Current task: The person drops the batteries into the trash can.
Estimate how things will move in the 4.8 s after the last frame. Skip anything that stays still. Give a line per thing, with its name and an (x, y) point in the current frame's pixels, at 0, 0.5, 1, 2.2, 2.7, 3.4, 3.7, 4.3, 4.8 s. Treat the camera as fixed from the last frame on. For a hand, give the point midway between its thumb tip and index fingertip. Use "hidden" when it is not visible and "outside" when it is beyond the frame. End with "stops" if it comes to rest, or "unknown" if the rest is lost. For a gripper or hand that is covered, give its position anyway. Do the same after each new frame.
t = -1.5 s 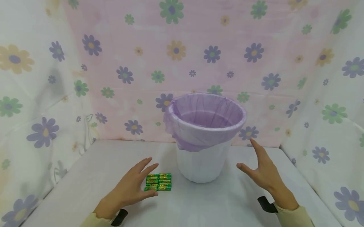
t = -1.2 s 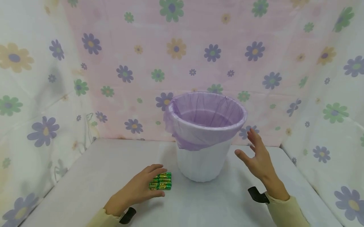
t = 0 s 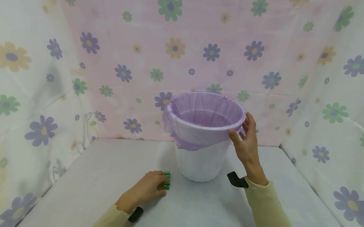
green and gold battery: (165, 187) (166, 188) (166, 190) (167, 181) (165, 161) (186, 120) (197, 110) (204, 111) (206, 112)
left hand: (164, 190) (165, 191) (165, 193) (165, 184) (163, 163) (183, 123) (194, 114) (201, 114) (203, 115)

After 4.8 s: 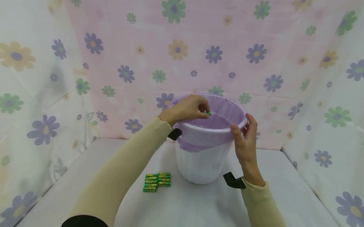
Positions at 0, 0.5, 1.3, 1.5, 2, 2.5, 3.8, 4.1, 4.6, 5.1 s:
left hand: (205, 116) (204, 116) (184, 116) (176, 121) (166, 145) (162, 170) (152, 193) (151, 194) (151, 197) (152, 198)

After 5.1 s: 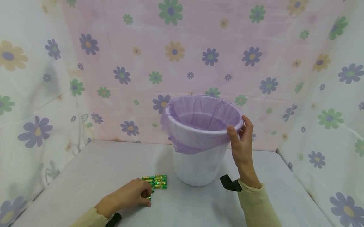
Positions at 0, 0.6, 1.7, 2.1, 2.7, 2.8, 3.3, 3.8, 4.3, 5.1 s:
green and gold battery: (148, 198) (151, 179) (189, 110) (202, 110) (204, 113) (204, 113) hidden hidden hidden hidden
left hand: (148, 201) (150, 183) (187, 115) (200, 114) (202, 117) (202, 117) (202, 117) (197, 115) (182, 117) (162, 144)

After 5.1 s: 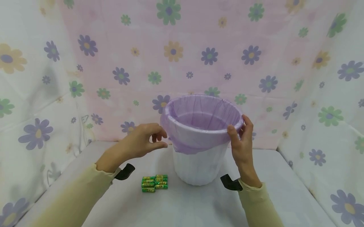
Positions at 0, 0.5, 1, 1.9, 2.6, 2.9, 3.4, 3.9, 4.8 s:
green and gold battery: (162, 187) (162, 187) (162, 187) (162, 187) (168, 190) (168, 191) (169, 191) (171, 188) (186, 148)
left hand: (162, 144) (163, 165) (164, 180) (161, 192) (166, 194) (167, 194) (167, 194) (168, 191) (183, 151)

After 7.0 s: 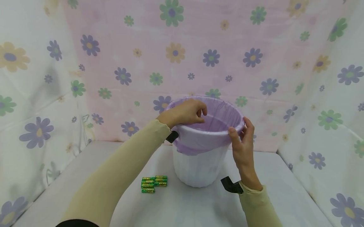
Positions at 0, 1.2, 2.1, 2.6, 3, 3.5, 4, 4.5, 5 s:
left hand: (201, 119) (173, 120) (159, 165) (152, 182) (149, 193) (149, 194) (148, 198) (149, 198) (152, 194)

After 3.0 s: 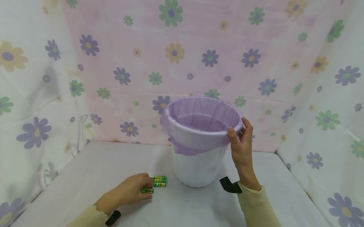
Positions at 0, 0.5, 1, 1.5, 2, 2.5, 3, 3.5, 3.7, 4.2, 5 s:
green and gold battery: (147, 190) (147, 190) (150, 195) (150, 195) (153, 191) (162, 174) (172, 151) (190, 121) (193, 117) (200, 111) (202, 126)
left hand: (149, 193) (148, 194) (147, 198) (148, 199) (151, 194) (160, 177) (169, 155) (187, 126) (191, 122) (197, 115) (200, 117)

